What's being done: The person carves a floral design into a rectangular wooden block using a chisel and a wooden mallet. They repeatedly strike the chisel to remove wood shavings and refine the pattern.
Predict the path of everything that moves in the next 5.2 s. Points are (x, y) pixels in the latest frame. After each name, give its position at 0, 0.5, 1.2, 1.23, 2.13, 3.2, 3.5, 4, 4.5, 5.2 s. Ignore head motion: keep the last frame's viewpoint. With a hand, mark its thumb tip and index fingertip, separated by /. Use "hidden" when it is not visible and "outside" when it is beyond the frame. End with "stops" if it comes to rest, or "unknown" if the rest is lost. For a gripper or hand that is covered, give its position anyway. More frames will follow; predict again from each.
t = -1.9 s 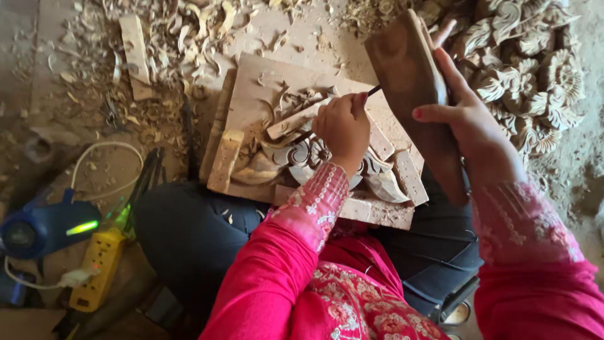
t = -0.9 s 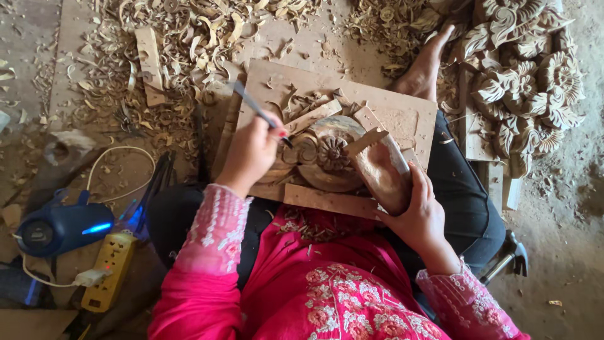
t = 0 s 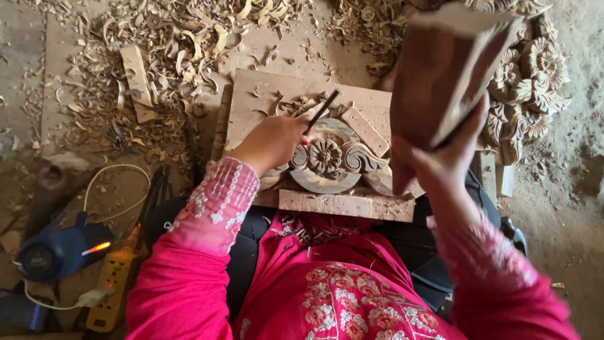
wooden mallet: (442, 85) (385, 48) (402, 25) (404, 35) (407, 97) (403, 165) (402, 160) (395, 172) (394, 169) (425, 127)
thin dark chisel: (317, 117) (310, 100) (304, 97) (304, 98) (325, 117) (259, 151) (246, 131) (315, 161) (311, 156) (314, 156)
left hand: (297, 134)/(304, 127) (301, 127)/(302, 118) (298, 129)/(295, 123) (299, 131)/(296, 124) (297, 140)/(302, 137) (261, 153)/(250, 146) (245, 137)/(245, 138) (343, 157)/(334, 163) (329, 147)/(322, 159) (338, 141)/(331, 150)
right hand: (396, 144)/(461, 96) (389, 90)/(422, 34) (372, 74)/(409, 6) (372, 75)/(416, 7) (385, 142)/(425, 92) (392, 202)/(439, 159) (396, 195)/(436, 162) (388, 207)/(426, 167) (388, 204)/(426, 165) (395, 161)/(446, 121)

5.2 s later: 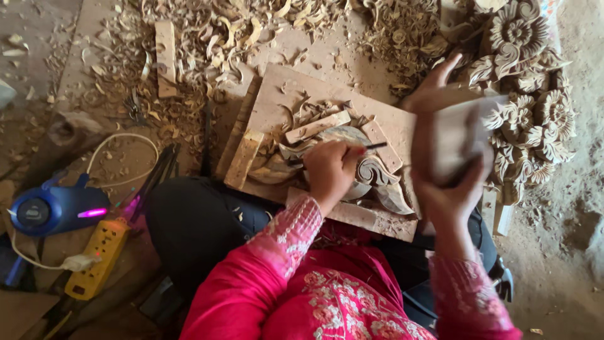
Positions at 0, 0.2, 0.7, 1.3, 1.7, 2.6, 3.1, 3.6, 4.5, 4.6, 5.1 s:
wooden mallet: (448, 146) (409, 143) (468, 105) (427, 88) (469, 87) (395, 126) (412, 144) (450, 158) (443, 191) (477, 183) (376, 194)
thin dark chisel: (338, 154) (333, 147) (326, 140) (320, 135) (318, 134) (314, 142) (318, 153) (318, 160) (309, 170) (310, 171) (300, 176)
left hand: (365, 143)/(355, 152) (361, 134)/(354, 143) (346, 123)/(341, 133) (335, 120)/(334, 122) (331, 122)/(331, 125) (331, 133)/(329, 135) (331, 140)/(329, 144) (338, 152)/(336, 156) (332, 166)/(322, 172) (332, 169)/(322, 175) (332, 173)/(322, 178)
right hand: (412, 174)/(469, 144) (413, 167)/(461, 136) (422, 139)/(478, 109) (406, 136)/(448, 91) (409, 119)/(463, 89) (397, 164)/(434, 105) (436, 169)/(442, 138) (440, 183)/(445, 149) (421, 217)/(443, 170) (430, 211)/(435, 172) (382, 227)/(415, 181)

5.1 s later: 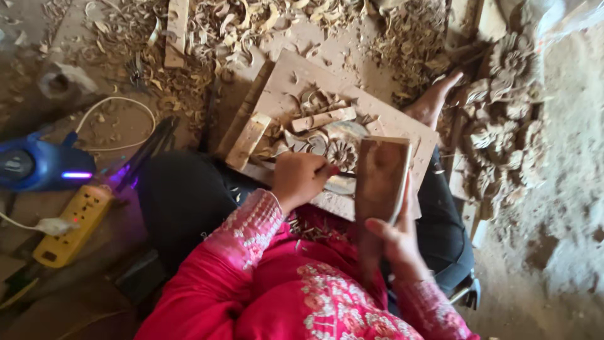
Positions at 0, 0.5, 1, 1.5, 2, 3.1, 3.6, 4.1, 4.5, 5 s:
wooden mallet: (380, 194) (430, 199) (378, 198) (497, 275) (479, 287) (563, 333) (517, 300) (504, 324) (502, 332) outside
thin dark chisel: (310, 168) (308, 168) (301, 174) (374, 238) (474, 256) (467, 239) (459, 244) (443, 248) (435, 250) (427, 248)
left hand: (342, 169)/(330, 173) (338, 172)/(324, 176) (335, 180)/(317, 182) (382, 258)/(389, 249) (498, 279)/(483, 272) (494, 250)/(480, 246) (484, 257)/(466, 251) (467, 269)/(447, 260) (455, 271)/(438, 262) (439, 269)/(424, 261)
right hand: (383, 225)/(418, 185) (388, 225)/(411, 183) (369, 224)/(400, 180) (464, 290)/(534, 284) (438, 290)/(498, 308) (505, 325)/(547, 315) (506, 333)/(549, 318) outside/(536, 339) outside outside

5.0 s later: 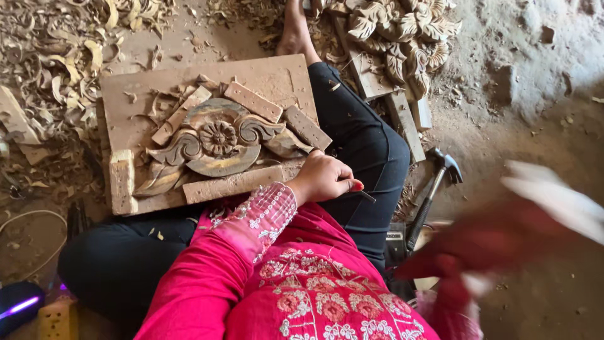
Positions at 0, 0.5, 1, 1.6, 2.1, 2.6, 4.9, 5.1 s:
wooden mallet: (500, 231) (514, 264) (394, 199) (466, 196) (384, 175) (405, 183) hidden hidden
thin dark chisel: (340, 177) (339, 179) (335, 173) (332, 162) (321, 159) (328, 153) hidden hidden
left hand: (359, 188)/(346, 189) (355, 184)/(347, 186) (353, 179)/(344, 180) (352, 160)/(342, 164) (349, 152)/(339, 156) (348, 158)/(338, 159) (84, 272)/(90, 266) (85, 270)/(93, 266)
right hand: (421, 254)/(486, 216) (396, 251)/(465, 212) (374, 239)/(428, 198) (407, 224)/(436, 186) (380, 210)/(423, 168) (382, 218)/(435, 164) unknown

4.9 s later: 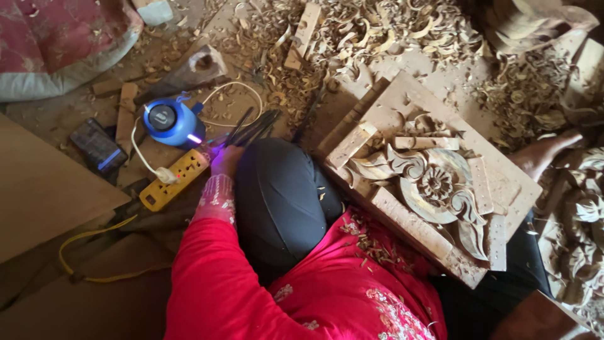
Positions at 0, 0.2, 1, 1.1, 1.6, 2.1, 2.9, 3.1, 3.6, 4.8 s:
wooden mallet: hidden hidden outside outside (534, 339) (519, 337) (532, 333) (532, 335) (530, 335) outside
steel gouge chisel: hidden hidden (244, 129) (245, 127) (265, 78) (384, 146) (447, 234) (450, 237) (458, 249) (460, 247)
left hand: (241, 147)/(246, 148) (243, 148)/(247, 149) (250, 142)/(245, 141) (249, 139)/(243, 140) (259, 112)/(259, 111) (400, 167)/(400, 162) (454, 239)/(451, 232) (457, 242)/(455, 234) (466, 254)/(469, 247) (463, 239)/(470, 238)

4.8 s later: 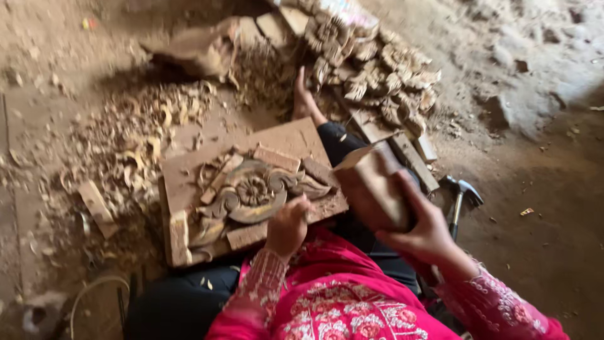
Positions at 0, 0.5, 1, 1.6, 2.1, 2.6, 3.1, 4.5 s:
wooden mallet: (376, 192) (406, 199) (409, 200) (412, 202) (422, 230) (428, 204) (409, 199) (404, 205)
steel gouge chisel: (302, 210) (352, 221) (346, 213) (346, 216) (347, 213) (337, 196) (301, 192) (291, 219)
left hand: (298, 204)/(299, 199) (368, 229)/(359, 225) (364, 220)/(355, 218) (364, 226)/(355, 222) (361, 217)/(351, 215) (353, 196)/(345, 199) (308, 177)/(310, 186) (298, 215)/(294, 210)
right hand: (380, 235)/(400, 173) (395, 228)/(435, 188) (396, 228)/(438, 191) (399, 230)/(442, 191) (412, 267)/(434, 218) (395, 243)/(422, 185) (406, 230)/(427, 174) (394, 232)/(424, 193)

